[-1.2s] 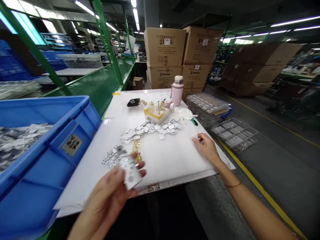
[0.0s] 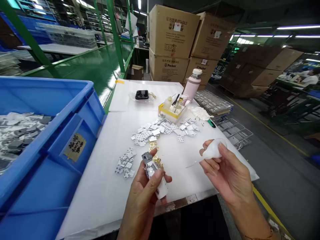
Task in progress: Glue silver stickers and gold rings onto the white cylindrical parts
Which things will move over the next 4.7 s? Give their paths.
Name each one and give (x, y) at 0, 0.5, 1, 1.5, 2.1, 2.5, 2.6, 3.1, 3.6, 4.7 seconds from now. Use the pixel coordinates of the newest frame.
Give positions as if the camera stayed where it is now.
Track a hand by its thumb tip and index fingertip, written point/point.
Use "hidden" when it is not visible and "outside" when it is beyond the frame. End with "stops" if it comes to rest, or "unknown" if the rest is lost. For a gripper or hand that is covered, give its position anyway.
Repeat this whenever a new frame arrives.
white cylindrical part with grey top: (155, 176) (165, 177) (175, 173) (175, 174) (175, 173) (175, 173) (175, 173) (174, 173) (175, 173) (149, 184)
white glue bottle: (213, 150) (211, 154) (222, 161) (217, 161) (218, 162) (218, 163) (218, 163) (228, 168) (220, 167) (215, 144)
left hand: (164, 164)/(155, 151) (162, 171)/(154, 160) (177, 168)/(163, 159) (176, 168)/(163, 159) (176, 167)/(163, 159) (176, 167)/(163, 159) (176, 168)/(163, 159) (173, 167)/(164, 159) (174, 167)/(165, 158) (154, 176)/(138, 165)
right hand: (218, 142)/(206, 144) (216, 147)/(205, 150) (222, 154)/(212, 158) (214, 155)/(207, 158) (212, 157)/(207, 160) (212, 157)/(207, 162) (211, 157)/(207, 162) (221, 161)/(214, 163) (213, 162)/(209, 166) (208, 146)/(212, 143)

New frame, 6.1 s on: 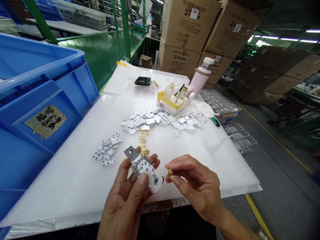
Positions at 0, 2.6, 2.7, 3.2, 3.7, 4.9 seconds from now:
white cylindrical part with grey top: (144, 170) hidden (149, 181) (146, 176) (146, 175) hidden
gold ring: (170, 173) (170, 177) (173, 182) (165, 187) (163, 186) hidden
right hand: (172, 179)/(170, 170) (171, 186)/(170, 177) (171, 189)/(171, 180) (165, 194)/(162, 187) (162, 192)/(162, 187) (216, 139)/(224, 145)

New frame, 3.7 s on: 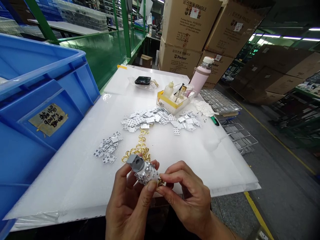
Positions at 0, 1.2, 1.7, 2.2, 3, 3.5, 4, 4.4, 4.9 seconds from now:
white cylindrical part with grey top: (145, 171) hidden hidden (147, 166) hidden hidden (155, 167) (156, 173) (158, 172)
white glue bottle: (213, 143) (213, 143) hidden hidden hidden hidden (223, 139) (234, 145) (227, 171)
gold ring: (162, 182) hidden hidden hidden hidden hidden hidden (153, 192) (155, 190)
thin pick tool: hidden hidden (217, 111) (192, 78) (209, 82) (191, 86) hidden hidden hidden
right hand: (160, 187)/(160, 183) (215, 138)/(223, 144) (220, 112)/(218, 113) (194, 73)/(194, 82) (217, 73)/(212, 86) (195, 88)/(194, 90) (220, 138)/(227, 139) (245, 136)/(237, 149) (224, 166)/(212, 166)

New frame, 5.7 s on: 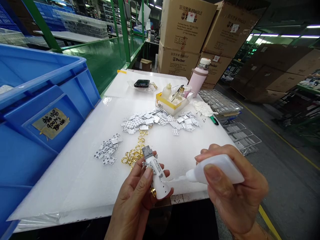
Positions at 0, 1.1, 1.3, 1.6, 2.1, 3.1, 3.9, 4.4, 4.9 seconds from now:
white glue bottle: (216, 171) (221, 179) (220, 180) (227, 185) (223, 186) (225, 178) (228, 183) (237, 187) (229, 189)
left hand: (153, 162)/(156, 153) (155, 164)/(155, 156) (154, 164)/(155, 155) (151, 163)/(153, 155) (155, 163)/(154, 153) (150, 170)/(154, 154) stops
right hand: (201, 164)/(198, 166) (204, 169)/(202, 168) (205, 172)/(202, 171) (213, 176)/(207, 172) (204, 179)/(204, 175) (214, 169)/(207, 165) (218, 175)/(210, 172) (226, 179)/(215, 174) (217, 180)/(210, 176)

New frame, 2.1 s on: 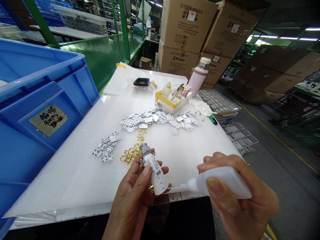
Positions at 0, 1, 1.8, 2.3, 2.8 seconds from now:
white glue bottle: (220, 183) (222, 175) (225, 181) (234, 184) (226, 185)
left hand: (153, 160)/(152, 151) (148, 168)/(153, 152) stops
right hand: (202, 176)/(201, 172) (212, 167)/(205, 163) (215, 173)/(207, 170) (223, 177)/(213, 171) (214, 177)/(208, 174)

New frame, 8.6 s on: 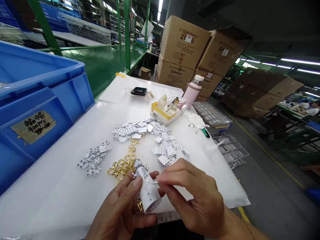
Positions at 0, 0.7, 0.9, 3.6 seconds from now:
silver patterned sticker: (154, 182) (145, 196) (146, 200) hidden
right hand: (166, 187)/(156, 185) (165, 199)/(151, 199) (169, 206)/(152, 205) (163, 130)/(165, 133)

